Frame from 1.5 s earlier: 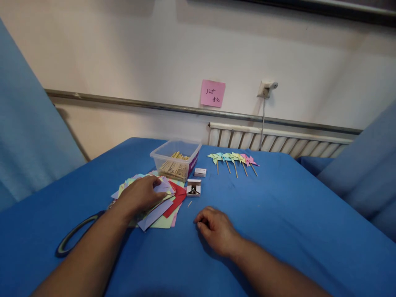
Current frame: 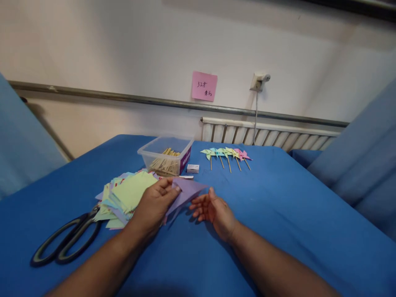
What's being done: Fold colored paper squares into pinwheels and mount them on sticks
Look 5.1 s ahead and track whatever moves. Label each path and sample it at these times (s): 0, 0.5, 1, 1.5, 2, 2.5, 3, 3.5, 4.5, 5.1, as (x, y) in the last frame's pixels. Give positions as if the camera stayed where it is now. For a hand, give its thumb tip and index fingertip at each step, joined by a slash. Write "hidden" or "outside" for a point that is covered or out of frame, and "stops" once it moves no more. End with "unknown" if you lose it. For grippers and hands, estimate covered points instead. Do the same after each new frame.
purple paper square (pinwheel): (184, 193) (190, 200) (194, 193) (195, 193) (193, 196) (184, 193) (186, 195) (190, 195) (192, 196) (198, 211)
left hand: (183, 188)/(182, 182) (189, 190)/(188, 187) (191, 192)/(186, 197) (190, 191)/(185, 199) (191, 193)/(194, 190) (186, 189)/(187, 184) (188, 192)/(190, 186) (194, 195)/(195, 192) (197, 200)/(197, 197) (200, 212)/(201, 203)
right hand: (210, 188)/(193, 205) (198, 201)/(202, 204) (202, 195)/(206, 203) (202, 195)/(206, 203) (201, 197)/(208, 205) (206, 199)/(209, 185) (193, 212)/(190, 211) (197, 204)/(198, 208) (197, 205)/(201, 212) (195, 210)/(200, 195)

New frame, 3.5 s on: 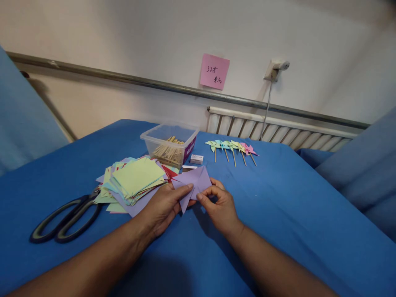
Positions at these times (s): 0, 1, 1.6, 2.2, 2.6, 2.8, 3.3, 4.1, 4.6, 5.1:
purple paper square (pinwheel): (192, 186) (195, 186) (200, 202) (204, 191) (201, 194) (192, 185) (192, 184) (197, 188) stops
left hand: (197, 186)/(198, 182) (200, 191)/(200, 188) (202, 204)/(204, 195) (203, 192)/(204, 194) (203, 194)/(204, 197) (194, 186)/(196, 186) (194, 187)/(194, 190) (199, 192)/(199, 190) (201, 192)/(198, 192) (200, 193)/(198, 194)
right hand: (199, 195)/(200, 199) (199, 196)/(202, 203) (197, 201)/(202, 187) (206, 188)/(212, 184) (202, 190)/(208, 185) (205, 192)/(213, 175) (195, 203)/(195, 202) (201, 194)/(206, 201) stops

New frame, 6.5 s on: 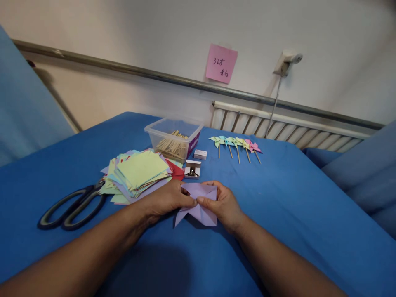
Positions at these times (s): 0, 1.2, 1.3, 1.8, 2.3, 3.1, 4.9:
purple paper square (pinwheel): (199, 203) (194, 177) (195, 177) (199, 181) (201, 181) (201, 185) (199, 201)
left hand: (198, 205)/(198, 205) (192, 177)/(194, 172) (192, 178)/(194, 172) (199, 182)/(200, 181) (203, 184)/(199, 181) (204, 187)/(199, 189) (199, 201)/(198, 196)
right hand: (196, 200)/(202, 188) (209, 188)/(213, 180) (204, 194)/(207, 182) (203, 189)/(203, 196) (201, 190)/(204, 197) (201, 189)/(206, 196) (198, 198)/(202, 190)

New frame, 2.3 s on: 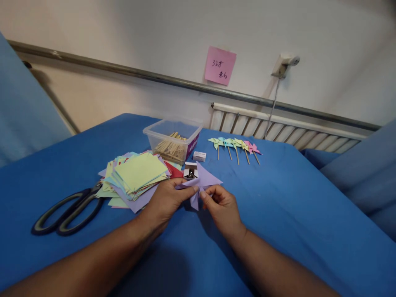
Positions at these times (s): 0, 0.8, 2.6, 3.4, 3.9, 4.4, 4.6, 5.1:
purple paper square (pinwheel): (200, 184) (201, 187) (198, 204) (221, 178) (221, 178) (217, 180) (213, 175) (209, 172)
left hand: (202, 187)/(198, 184) (204, 190)/(198, 192) (199, 204)/(198, 199) (222, 177)/(220, 175) (224, 179)/(222, 180) (221, 181)/(219, 181) (214, 176)/(213, 175) (208, 171)/(207, 169)
right hand: (201, 192)/(203, 200) (200, 192)/(205, 199) (198, 201)/(202, 193) (223, 174)/(227, 173) (222, 175)/(228, 172) (220, 178)/(227, 173) (224, 177)/(231, 168) (212, 189)/(209, 180)

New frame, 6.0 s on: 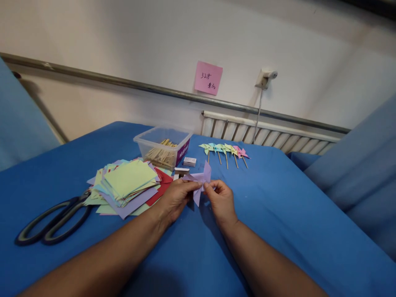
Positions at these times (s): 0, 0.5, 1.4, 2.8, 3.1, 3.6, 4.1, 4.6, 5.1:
purple paper square (pinwheel): (200, 181) (201, 182) (204, 188) (179, 163) (171, 166) (171, 167) (170, 168) (171, 168) (180, 174)
left hand: (204, 184)/(204, 183) (205, 185)/(205, 183) (205, 191)/(201, 193) (180, 165)/(174, 167) (172, 167)/(166, 168) (171, 167)/(166, 170) (171, 168)/(165, 171) (171, 168)/(165, 172) (180, 173)/(177, 177)
right hand: (205, 183)/(207, 189) (204, 183)/(206, 190) (205, 185)/(210, 179) (209, 180)/(209, 183) (200, 190)/(199, 190) (183, 180)/(179, 179) (181, 181)/(176, 180) (182, 177)/(179, 177) (202, 202)/(200, 205)

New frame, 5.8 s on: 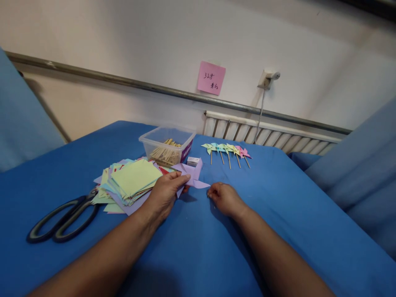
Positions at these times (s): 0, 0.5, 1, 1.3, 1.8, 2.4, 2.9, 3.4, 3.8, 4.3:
purple paper square (pinwheel): (191, 177) (192, 177) (193, 177) (193, 178) (193, 178) (193, 178) (193, 178) (193, 177) (199, 180) (199, 179)
small metal pin: hidden hidden hidden (208, 196) (208, 195) hidden hidden (208, 183) (202, 185) (202, 186)
left hand: (192, 176)/(189, 180) (194, 177)/(190, 181) (194, 177)/(189, 183) (194, 177)/(190, 182) (194, 177)/(190, 183) (194, 177)/(191, 183) (194, 178)/(190, 183) (194, 178)/(187, 186) (202, 184)/(196, 189) (201, 185)/(197, 188)
right hand: (212, 195)/(207, 198) (213, 195)/(209, 196) (212, 190)/(211, 192) (208, 195)/(207, 198) (213, 190)/(210, 190) (212, 194)/(209, 196) (212, 195)/(210, 195) (209, 184)/(209, 186) (204, 186)/(204, 189) (205, 186)/(204, 190)

